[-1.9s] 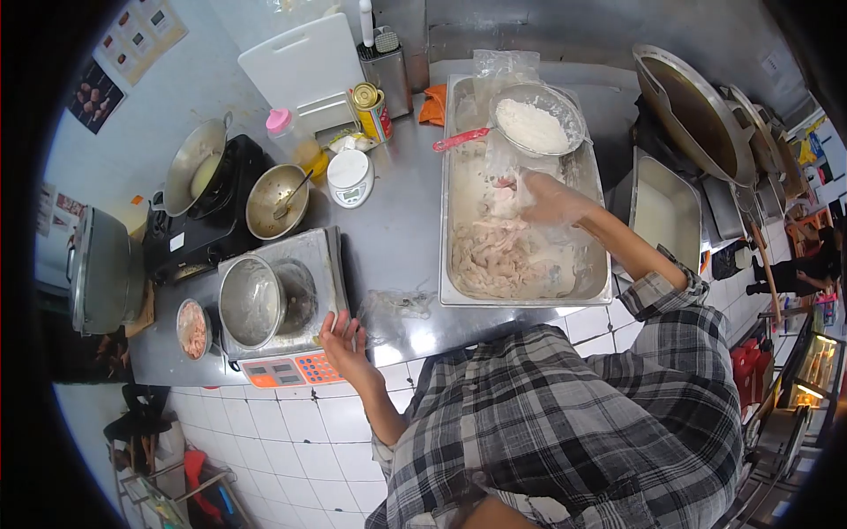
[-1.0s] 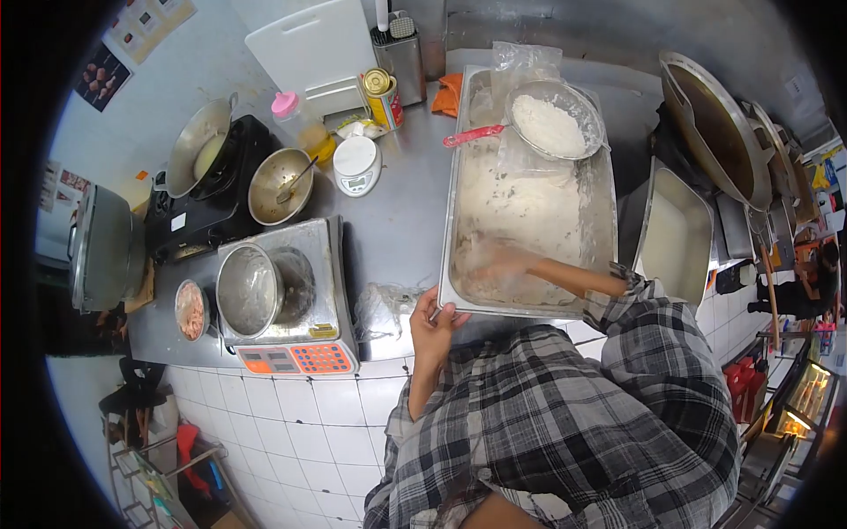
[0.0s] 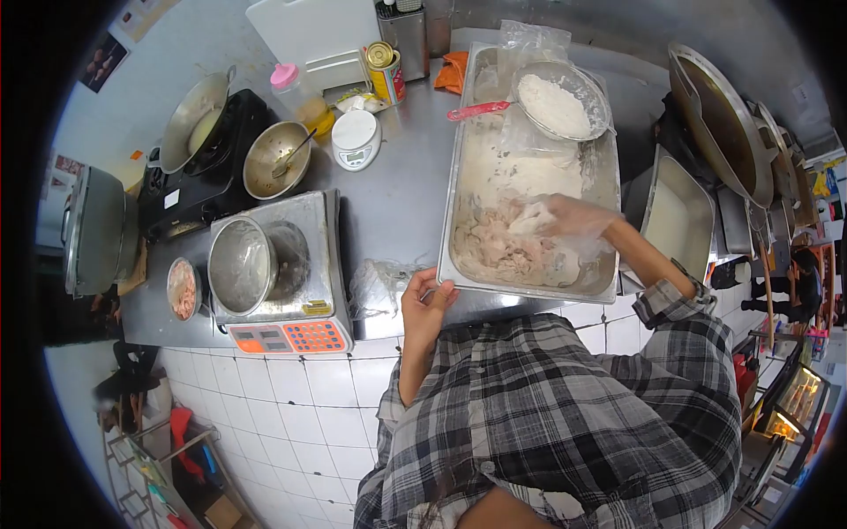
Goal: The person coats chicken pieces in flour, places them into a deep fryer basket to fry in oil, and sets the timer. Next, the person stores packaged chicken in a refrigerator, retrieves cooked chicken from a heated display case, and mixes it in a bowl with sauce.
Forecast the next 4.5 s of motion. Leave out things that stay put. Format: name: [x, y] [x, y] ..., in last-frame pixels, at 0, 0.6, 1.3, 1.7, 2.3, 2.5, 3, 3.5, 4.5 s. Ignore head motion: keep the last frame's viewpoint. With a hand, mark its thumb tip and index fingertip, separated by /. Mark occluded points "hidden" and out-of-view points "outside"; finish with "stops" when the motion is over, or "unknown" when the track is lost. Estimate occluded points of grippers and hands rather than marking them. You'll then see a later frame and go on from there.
steel mixing bowl: [245, 266] [245, 266] [245, 266] [245, 266] [245, 266] [245, 266] [249, 255] [283, 253] [306, 275]
floured chicken pieces: [511, 238] [478, 243] [485, 219] [487, 209] [487, 229] [505, 213] [509, 212] [496, 220] [484, 234]
left hand: [449, 283]/[441, 271] [448, 279]/[449, 283] [447, 280]/[449, 284] [448, 279]/[448, 285] [308, 295]/[309, 287] [243, 308]/[255, 303] [258, 298]/[267, 294] [287, 301]/[294, 297] [310, 319]/[309, 314]
right hand: [535, 234]/[521, 214] [474, 249]/[482, 237] [502, 181]/[507, 156] [503, 196]/[506, 166] [501, 214]/[493, 188] [520, 191]/[517, 175] [538, 180]/[528, 140] [520, 192]/[522, 173] [497, 262]/[470, 250]

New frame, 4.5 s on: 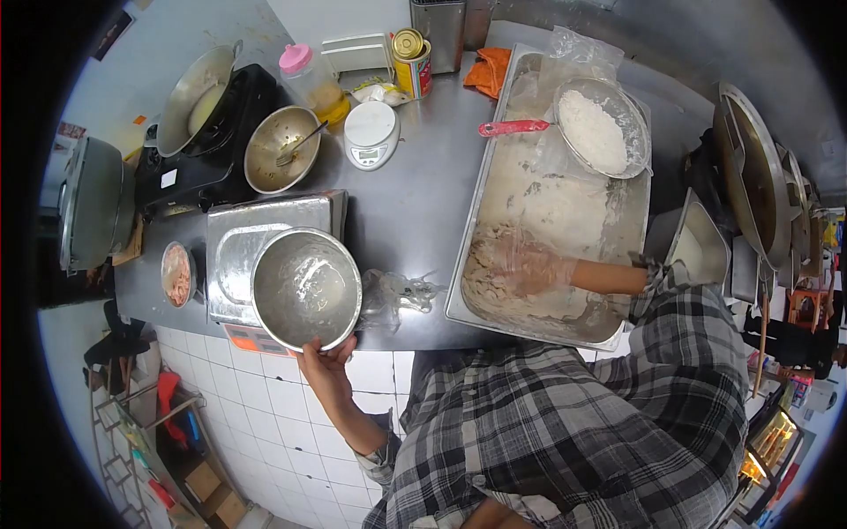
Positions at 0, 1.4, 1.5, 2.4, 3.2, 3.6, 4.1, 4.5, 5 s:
steel mixing bowl: [307, 290] [523, 203] [527, 206] [534, 213] [357, 235] [362, 247] [481, 194] [455, 190] [357, 239]
floured chicken pieces: [500, 264] [694, 210] [694, 218] [549, 222] [365, 239] [369, 251] [476, 199] [451, 195] [359, 243]
left hand: [311, 341]/[309, 331] [491, 263]/[452, 195] [494, 262]/[458, 194] [507, 262]/[497, 224] [344, 296]/[336, 279] [352, 306]/[342, 286] [455, 237]/[445, 205] [427, 238]/[418, 212] [347, 302]/[335, 283]
right hand: [509, 297]/[483, 278] [723, 192]/[699, 149] [720, 198]/[697, 154] [552, 231]/[550, 180] [516, 286]/[521, 254] [531, 240]/[529, 208] [575, 192]/[564, 151] [575, 217]/[574, 192] [506, 235]/[503, 216]

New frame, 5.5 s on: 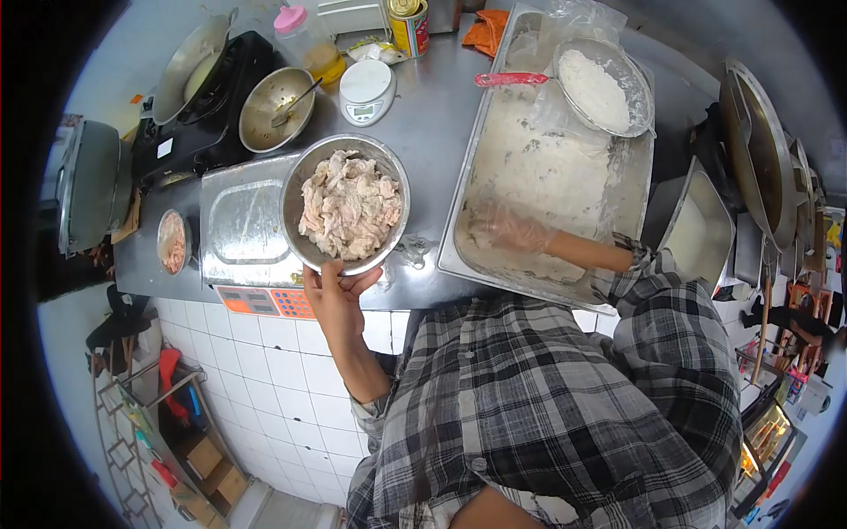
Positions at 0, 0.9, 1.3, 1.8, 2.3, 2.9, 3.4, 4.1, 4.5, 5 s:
steel mixing bowl: [345, 204] [492, 138] [391, 149] [538, 174] [663, 189] [738, 366] [702, 414] [713, 396] [711, 401] [700, 402]
floured chicken pieces: [349, 206] [488, 140] [392, 151] [534, 176] [660, 188] [738, 367] [703, 415] [716, 397] [714, 405] [701, 405]
large steel flour tray: [551, 165] [551, 165] [551, 165] [551, 165] [551, 165] [579, 152] [596, 97] [606, 95] stops
steel pan of cloudy water: [696, 227] [696, 227] [696, 227] [696, 227] [696, 227] [696, 227] [696, 227] [668, 278] [647, 287] [605, 270]
left hand: [334, 261]/[325, 248] [449, 174]/[447, 153] [350, 200]/[353, 175] [486, 193]/[494, 172] [633, 205]/[620, 161] [556, 268]/[568, 259] [596, 195]/[599, 178] [635, 298]/[630, 277] [599, 279]/[596, 266] [535, 222]/[531, 215]
right hand: [488, 232]/[471, 223] [576, 113]/[581, 81] [511, 234]/[514, 216] [591, 163]/[611, 134] [681, 239]/[674, 205] [727, 405]/[733, 380] [690, 449]/[695, 433] [703, 427]/[707, 411] [701, 436]/[707, 418] [687, 440]/[694, 420]

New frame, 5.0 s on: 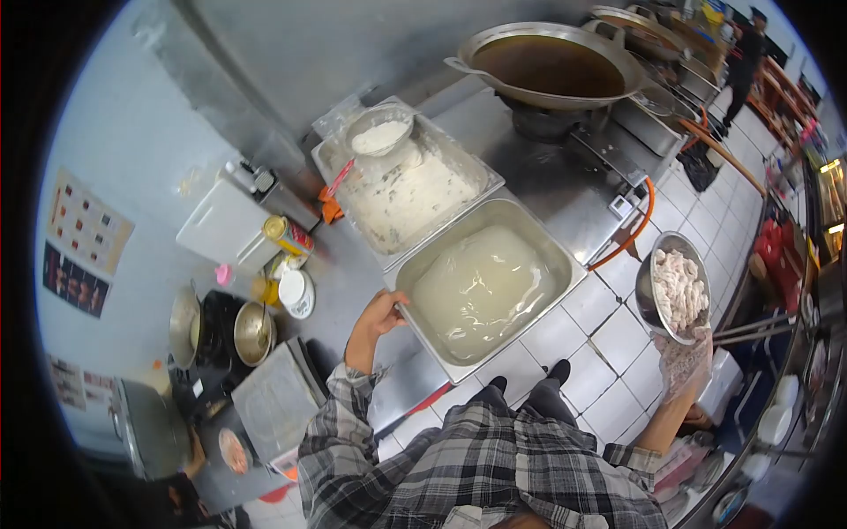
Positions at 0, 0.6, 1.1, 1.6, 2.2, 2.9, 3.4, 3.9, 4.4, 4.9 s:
steel mixing bowl: [674, 287] [729, 275] [788, 274] [812, 228] [800, 151] [780, 109] [757, 79] [743, 67] [725, 47] [709, 27]
floured chicken pieces: [679, 288] [728, 278] [788, 275] [811, 229] [800, 152] [780, 109] [757, 80] [744, 68] [725, 47] [709, 27]
crumpled clear plastic glove: hidden hidden hidden [723, 209] [796, 148] [777, 112] [762, 88] [748, 74] [732, 56] [715, 38]
left hand: [406, 299]/[409, 296] [367, 382]/[354, 382] [545, 367]/[540, 371] [723, 206]/[720, 197] [795, 139]/[795, 151] [774, 105]/[774, 110] [757, 79]/[756, 82] [743, 67]/[742, 70] [727, 49]/[725, 51] [714, 29]/[710, 30]
right hand: [698, 328]/[693, 304] [746, 311]/[737, 289] [801, 297]/[791, 284] [819, 245]/[814, 240] [806, 164]/[805, 165] [787, 112]/[786, 115] [773, 81]/[769, 80] [751, 56]/[748, 53] [733, 49]/[727, 43] [716, 32]/[713, 25]

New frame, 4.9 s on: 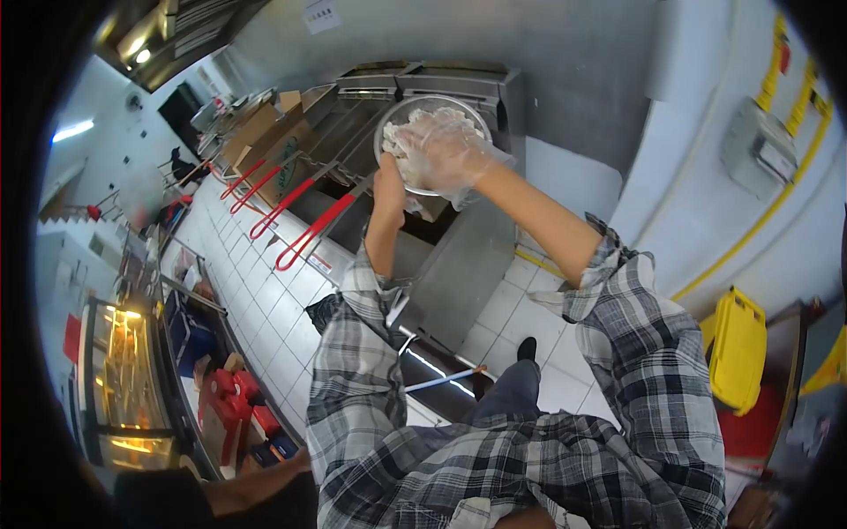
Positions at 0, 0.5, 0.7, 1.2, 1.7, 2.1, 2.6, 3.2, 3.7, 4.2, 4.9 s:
steel mixing bowl: [433, 144] [408, 155] [406, 170] [388, 177] [388, 165] [380, 151] [359, 146] [319, 143] [251, 199] [301, 150] [375, 97]
floured chicken pieces: [426, 143] [412, 187] [408, 201] [400, 231] [404, 213] [409, 223] [401, 205] [402, 210] [415, 202] [381, 179] [381, 179]
wire fryer basket with red handle: [404, 179] [404, 179] [404, 179] [404, 179] [404, 179] [404, 179] [404, 179] [404, 179] [404, 179] [404, 179] [405, 196]
crumpled clear plastic glove: [412, 204] hidden hidden hidden hidden hidden hidden hidden hidden [304, 201] hidden
left hand: [387, 152]/[410, 155] [388, 162]/[383, 136] [386, 180]/[385, 151] [380, 198]/[388, 162] [369, 191]/[383, 149] [362, 182]/[372, 137] [345, 175]/[349, 133] [300, 170]/[280, 147] [224, 231]/[229, 231] [274, 166]/[281, 172] [317, 238]/[307, 241]
right hand: [420, 178]/[404, 131] [401, 184]/[397, 152] [399, 196]/[392, 171] [394, 217]/[379, 217] [413, 190]/[397, 199] [396, 207]/[386, 203] [391, 185]/[386, 184] [409, 198]/[394, 201] [427, 169]/[414, 164] [364, 109]/[383, 128] [404, 97]/[397, 99]

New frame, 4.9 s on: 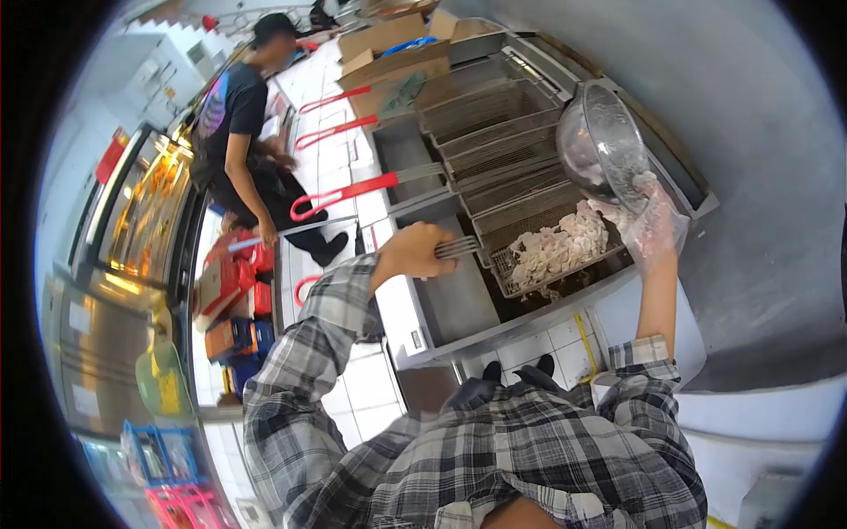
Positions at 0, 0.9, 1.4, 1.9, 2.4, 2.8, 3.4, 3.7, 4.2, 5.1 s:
steel mixing bowl: [602, 145] [729, 260] [724, 262] [718, 261] [701, 232] [696, 225] [689, 236] [692, 252] [696, 258] [705, 284]
floured chicken pieces: [559, 245] [567, 265] [548, 261] [546, 272] [547, 275] stops
wire fryer basket with red handle: [549, 235] [559, 258] [549, 259] [553, 267] [551, 273] stops
left hand: [454, 272]/[436, 261] [439, 286]/[433, 281] [458, 286]/[454, 278] [476, 289]/[474, 282] [476, 285]/[467, 286] [385, 323]/[387, 323] [423, 359]/[417, 349] [421, 359]/[415, 347] [424, 359]/[407, 345] [421, 358]/[411, 331]
right hand: [639, 179]/[625, 168] [737, 297]/[735, 282] [736, 297]/[729, 287] [710, 292]/[716, 284] [705, 257]/[695, 249] [709, 247]/[695, 240] [704, 266]/[694, 255] [702, 285]/[693, 268] [704, 289]/[696, 273] [714, 318]/[707, 303]

